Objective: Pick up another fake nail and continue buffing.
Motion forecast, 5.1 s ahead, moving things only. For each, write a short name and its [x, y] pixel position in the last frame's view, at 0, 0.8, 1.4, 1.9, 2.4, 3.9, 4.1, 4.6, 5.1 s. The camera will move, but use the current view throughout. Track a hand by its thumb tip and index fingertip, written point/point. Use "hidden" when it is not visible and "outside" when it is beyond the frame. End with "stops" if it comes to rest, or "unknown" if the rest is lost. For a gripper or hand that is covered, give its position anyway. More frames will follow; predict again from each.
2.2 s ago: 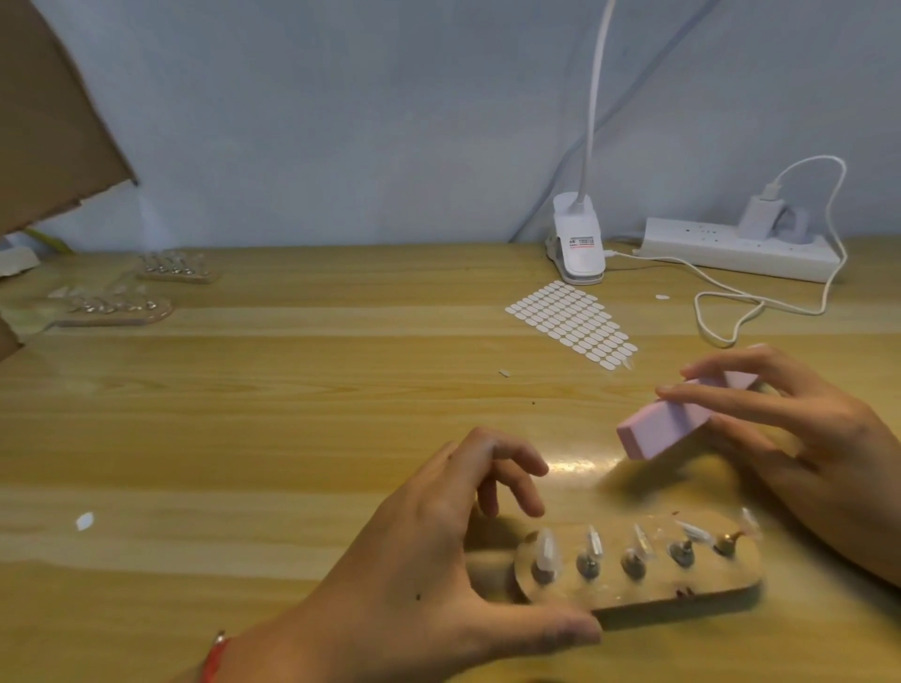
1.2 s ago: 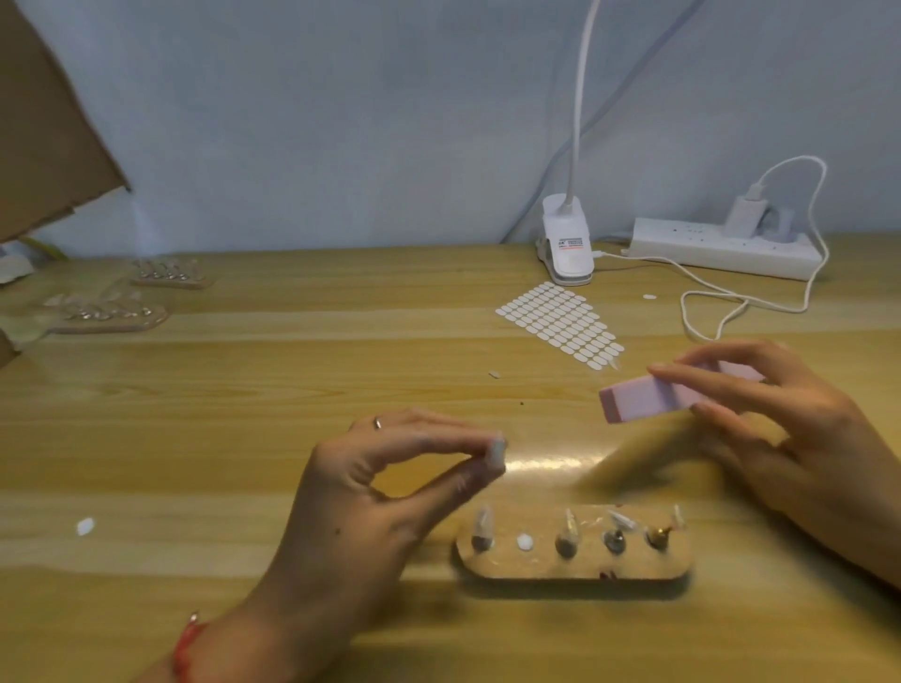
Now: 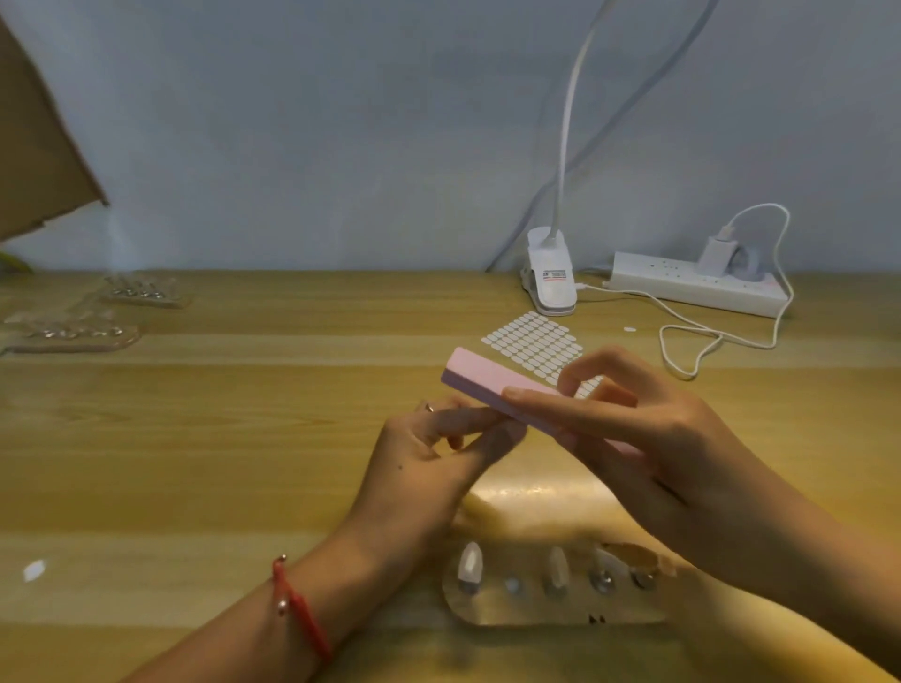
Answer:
pink nail buffer: [546, 406] [613, 428] [641, 443] [665, 456] [665, 440] [595, 361] [613, 341] [506, 376] [505, 345]
fake nail on metal holder: [517, 424] [452, 374] [447, 375] [450, 377] [467, 387] [522, 419] [494, 394] hidden hidden
left hand: [519, 429]/[531, 397] [449, 385]/[462, 365] [445, 386]/[457, 364] [445, 389]/[457, 366] [467, 398]/[479, 379] [533, 447]/[544, 417] [508, 408]/[517, 400] [480, 423]/[516, 422] [486, 425]/[505, 405]
right hand: [564, 433]/[503, 392] [552, 435]/[513, 414] [490, 423]/[485, 421] unknown

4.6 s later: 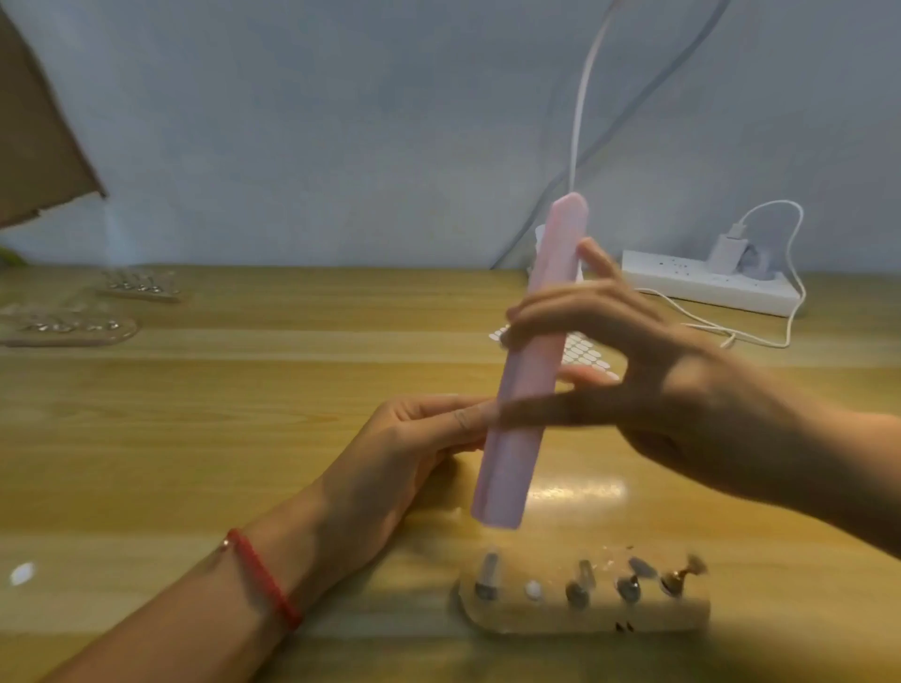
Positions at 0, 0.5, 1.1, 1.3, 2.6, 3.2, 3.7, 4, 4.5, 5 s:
pink nail buffer: [534, 362] [530, 330] [491, 415] [488, 414] [566, 323] [582, 357] [614, 330] [617, 326] [570, 376] [539, 397]
fake nail on metal holder: hidden hidden hidden hidden [493, 384] [511, 395] [526, 407] [525, 412] hidden hidden
left hand: [500, 413]/[536, 414] [508, 416]/[524, 396] [507, 422]/[519, 398] [502, 420]/[519, 399] [504, 417]/[514, 392] [517, 422]/[521, 396] [520, 423]/[539, 404] [518, 420]/[543, 410] [523, 422]/[541, 417] [516, 417]/[541, 405]
right hand: [565, 354]/[494, 355] [558, 331]/[487, 347] [533, 390]/[469, 408] [535, 386]/[466, 410] [584, 313]/[537, 292] [612, 367]/[554, 342] [622, 357]/[566, 338] [614, 360]/[562, 341] [589, 387]/[537, 380] [539, 403]/[492, 424]

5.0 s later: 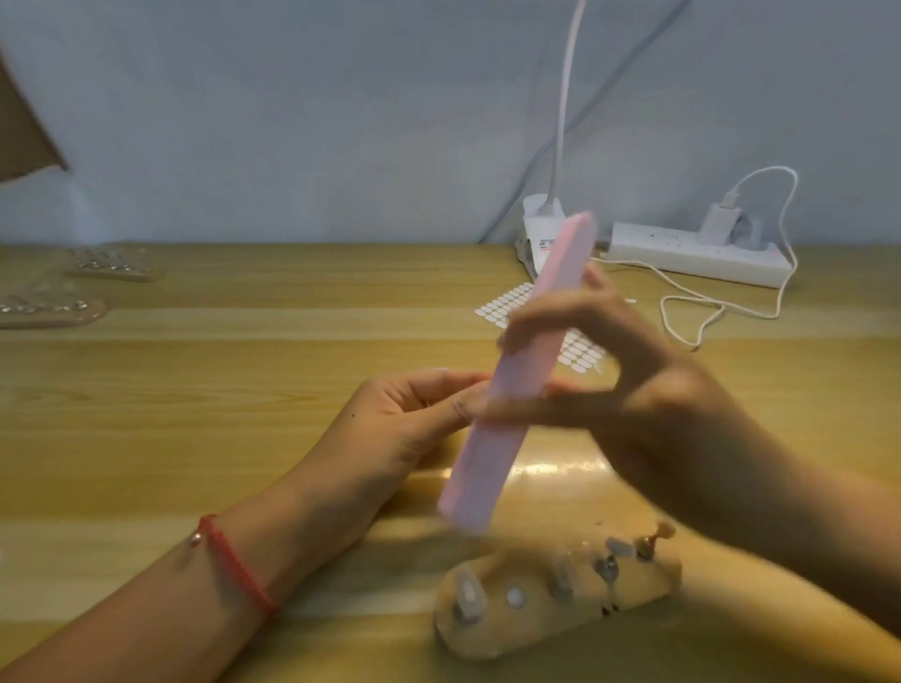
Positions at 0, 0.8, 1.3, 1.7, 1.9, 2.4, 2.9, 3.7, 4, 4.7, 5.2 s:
pink nail buffer: [520, 372] [524, 371] [566, 356] [548, 405] [552, 404] [673, 284] [717, 283] [606, 364] [661, 388] [576, 286] [507, 290]
fake nail on metal holder: hidden hidden [512, 389] [499, 372] [497, 371] [485, 358] [485, 358] [503, 381] [519, 399] [506, 387] [479, 369]
left hand: [497, 394]/[525, 382] [493, 388]/[520, 379] [500, 397]/[522, 385] [485, 380]/[502, 386] [485, 385]/[502, 388] [480, 375]/[498, 362] [487, 374]/[495, 361] [507, 395]/[522, 379] [510, 412]/[534, 410] [502, 384]/[528, 392] [476, 367]/[508, 389]
right hand: [522, 379]/[471, 402] [534, 386]/[485, 379] [577, 354]/[522, 363] [562, 364]/[544, 302] [529, 437]/[514, 320] [597, 373]/[577, 300] [655, 331]/[655, 307] [587, 346]/[528, 364] [590, 343]/[599, 378] [501, 245]/[548, 307] [465, 261]/[505, 314]

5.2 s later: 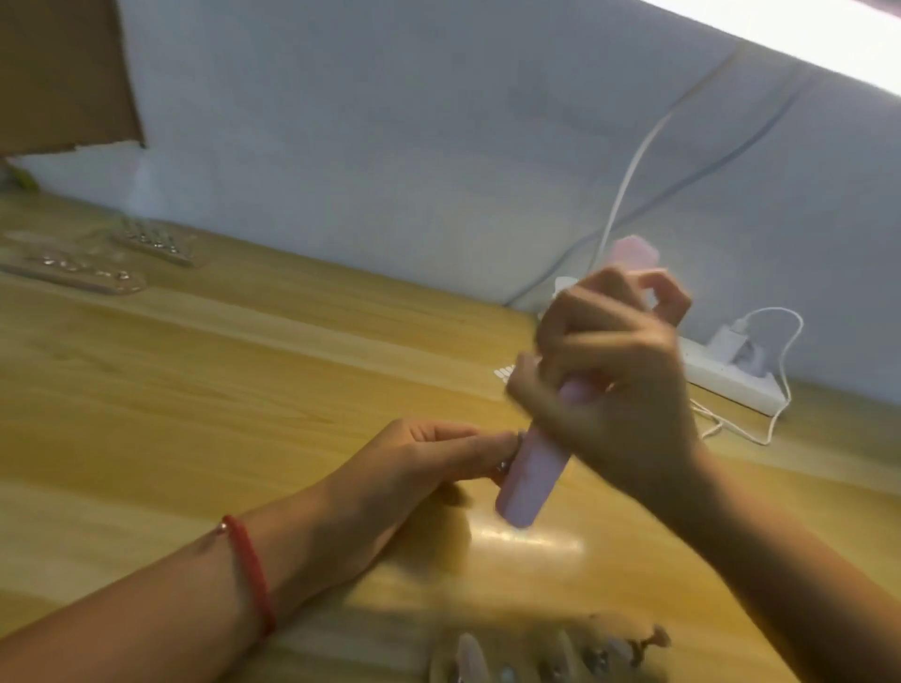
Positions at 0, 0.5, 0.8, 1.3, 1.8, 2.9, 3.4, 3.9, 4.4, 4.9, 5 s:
pink nail buffer: [577, 384] [571, 381] [582, 395] [577, 416] [564, 414] [628, 382] [644, 427] [626, 420] [564, 404] [526, 416] [528, 415]
fake nail on metal holder: [518, 441] [515, 438] [521, 442] [529, 457] [521, 445] [518, 450] [517, 435] [512, 424] [474, 382] [511, 443] [493, 416]
left hand: [522, 440]/[537, 464] [525, 449]/[539, 458] [517, 438]/[542, 447] [527, 461]/[538, 476] [524, 457]/[532, 473] [519, 453]/[526, 463] [510, 445]/[526, 440] [500, 429]/[522, 418] [471, 403]/[490, 388] [515, 441]/[531, 431] [502, 436]/[520, 422]
right hand: [525, 339]/[549, 394] [529, 333]/[552, 302] [542, 342]/[565, 313] [533, 349]/[531, 328] [504, 340]/[495, 310] [633, 287]/[601, 256] [685, 355]/[618, 369] [642, 389]/[587, 441] [584, 441]/[561, 355] [530, 475]/[504, 387] [532, 474]/[503, 390]

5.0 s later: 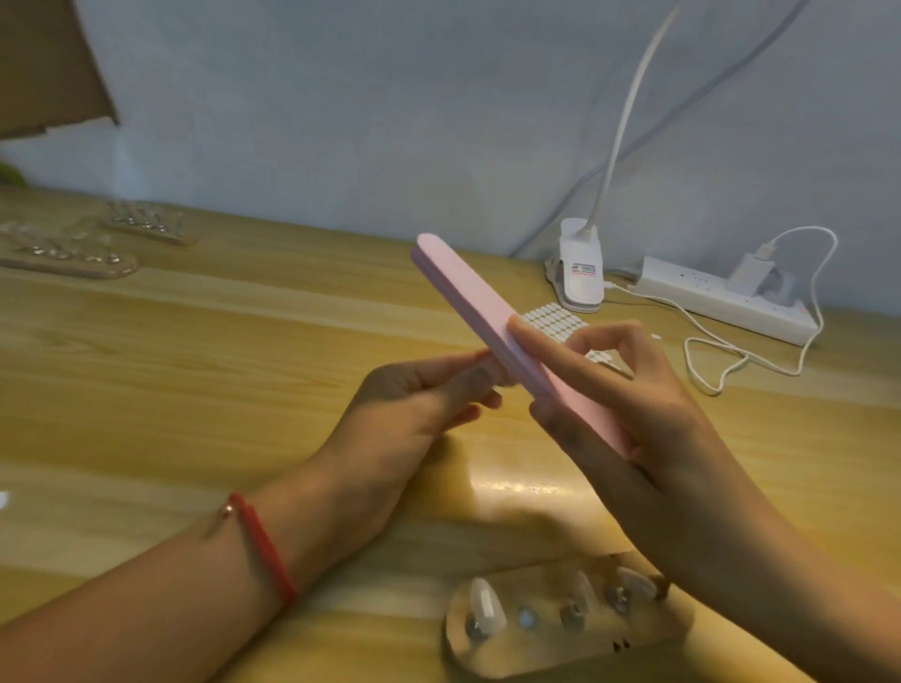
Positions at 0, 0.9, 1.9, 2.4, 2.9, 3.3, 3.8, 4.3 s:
pink nail buffer: [525, 349] [532, 369] [530, 373] [526, 372] [599, 347] [586, 352] [578, 355] [577, 358]
fake nail on metal holder: [496, 362] [509, 381] [469, 358] [462, 353] [481, 363] [490, 364] [503, 551] [520, 566]
left hand: [505, 381]/[526, 367] [506, 384]/[533, 363] [476, 363]/[491, 344] [473, 358]/[487, 338] [495, 375]/[511, 369] [526, 388]/[511, 364] [589, 616]/[559, 544] outside/[597, 537]
right hand: [539, 418]/[502, 331] [557, 408]/[517, 341] [550, 411]/[508, 353] [550, 409]/[510, 350] [605, 375]/[602, 320] [594, 382]/[581, 328] stops

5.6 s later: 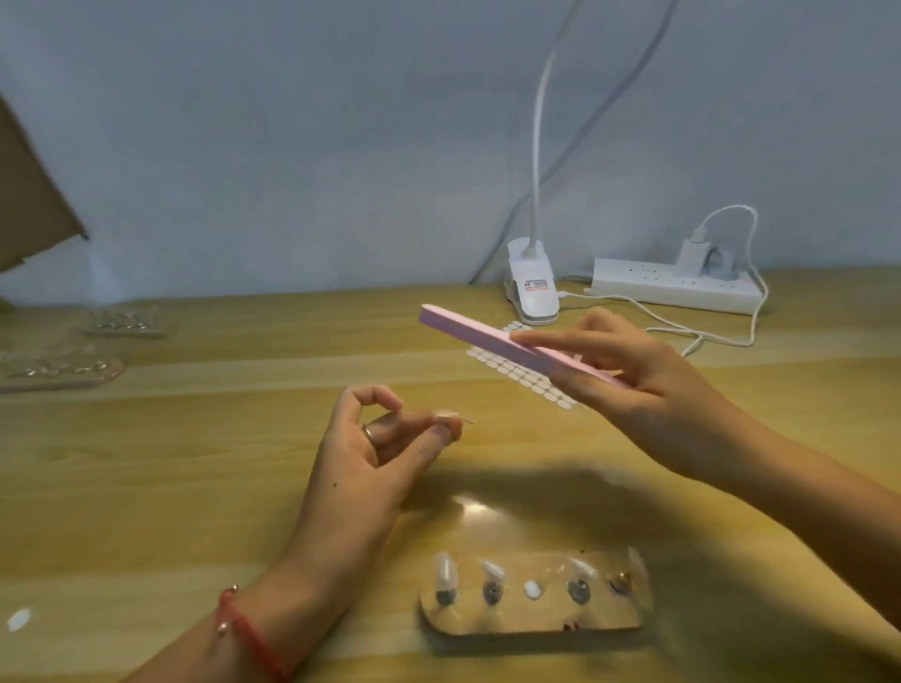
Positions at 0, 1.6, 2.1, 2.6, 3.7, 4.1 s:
pink nail buffer: [528, 353] [504, 438] hidden hidden [507, 448] [505, 442]
fake nail on metal holder: [446, 420] [482, 447] hidden hidden [473, 440] [435, 409]
left hand: [451, 434]/[405, 400] [472, 446]/[427, 414] unknown
right hand: [548, 368]/[511, 337] [525, 473]/[471, 425] unknown

